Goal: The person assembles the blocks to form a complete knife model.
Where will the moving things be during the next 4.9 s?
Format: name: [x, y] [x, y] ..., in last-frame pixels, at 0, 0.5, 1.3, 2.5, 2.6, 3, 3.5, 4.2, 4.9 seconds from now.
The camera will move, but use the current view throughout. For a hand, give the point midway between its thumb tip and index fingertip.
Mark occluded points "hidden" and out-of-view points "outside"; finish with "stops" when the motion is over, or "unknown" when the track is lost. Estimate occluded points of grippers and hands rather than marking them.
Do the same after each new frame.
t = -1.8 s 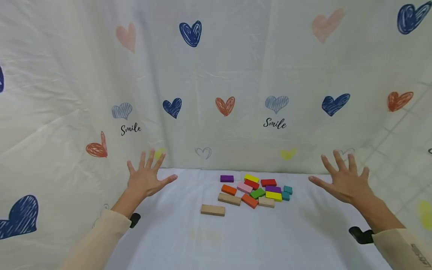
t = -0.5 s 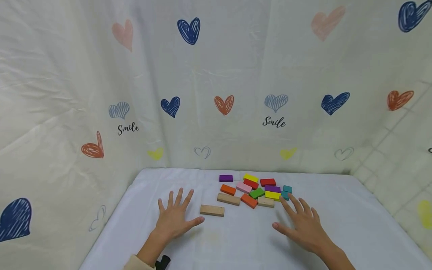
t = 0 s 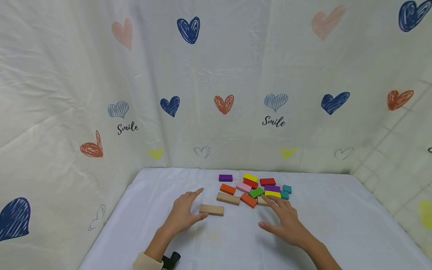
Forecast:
long natural wooden block: [228, 199] [228, 199] [228, 199] [229, 201] [229, 201] [237, 207] [240, 216] [238, 212] [237, 211]
left hand: [211, 202] [213, 202] [212, 211] stops
right hand: [265, 210] [255, 207] [245, 200] [240, 202] [241, 203] [249, 208] [253, 217] [251, 214] [249, 213]

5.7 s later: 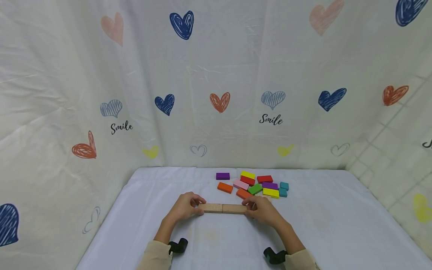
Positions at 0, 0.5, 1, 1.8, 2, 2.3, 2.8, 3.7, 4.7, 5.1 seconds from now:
short pale wooden block: [265, 199] [265, 199] [265, 199] [265, 199] [263, 199] [262, 199] [263, 203] [259, 209] [254, 209] [254, 208]
right hand: [249, 211] [248, 210] [256, 204] [276, 199] [275, 200] [273, 202] [273, 206] [268, 210] [262, 210] [262, 209]

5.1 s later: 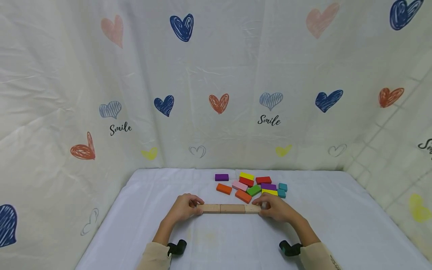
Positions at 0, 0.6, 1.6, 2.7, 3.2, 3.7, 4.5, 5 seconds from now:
yellow block: [270, 193] [270, 193] [269, 193] [269, 194] [269, 198] [271, 200] [276, 209] [271, 209]
right hand: [261, 210] [261, 210] [274, 195] [277, 196] [276, 201] [278, 202] [283, 211] [278, 211]

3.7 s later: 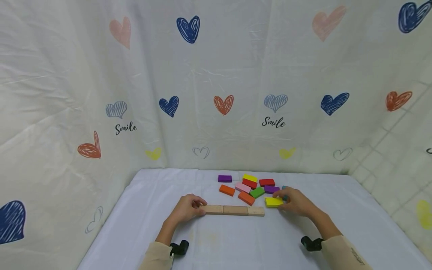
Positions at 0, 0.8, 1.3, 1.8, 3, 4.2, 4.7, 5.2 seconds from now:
yellow block: [274, 202] [279, 212] [275, 212] stops
purple block: [271, 190] [271, 190] [271, 190] [271, 190] [271, 190] [272, 190] [274, 190] [281, 194]
right hand: [281, 205] [287, 214] [282, 214] [279, 213] [278, 211] [279, 191] [280, 192] [287, 196]

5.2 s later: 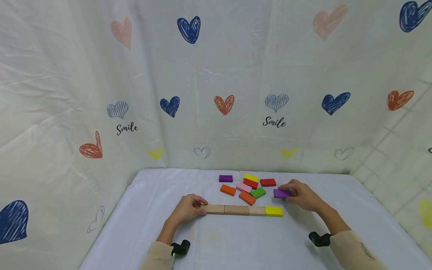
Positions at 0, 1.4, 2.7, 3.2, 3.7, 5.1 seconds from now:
purple block: [282, 194] [293, 212] stops
right hand: [288, 195] [298, 214] [296, 214] [296, 214] [282, 199] [254, 199]

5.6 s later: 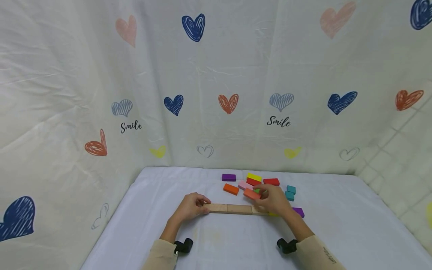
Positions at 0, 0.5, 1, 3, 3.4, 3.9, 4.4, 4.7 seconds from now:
orange block: [252, 195] [257, 206] [255, 221] [245, 218] stops
right hand: [260, 196] [265, 209] [261, 222] [251, 220] [251, 220] [251, 218] [264, 195] [267, 190]

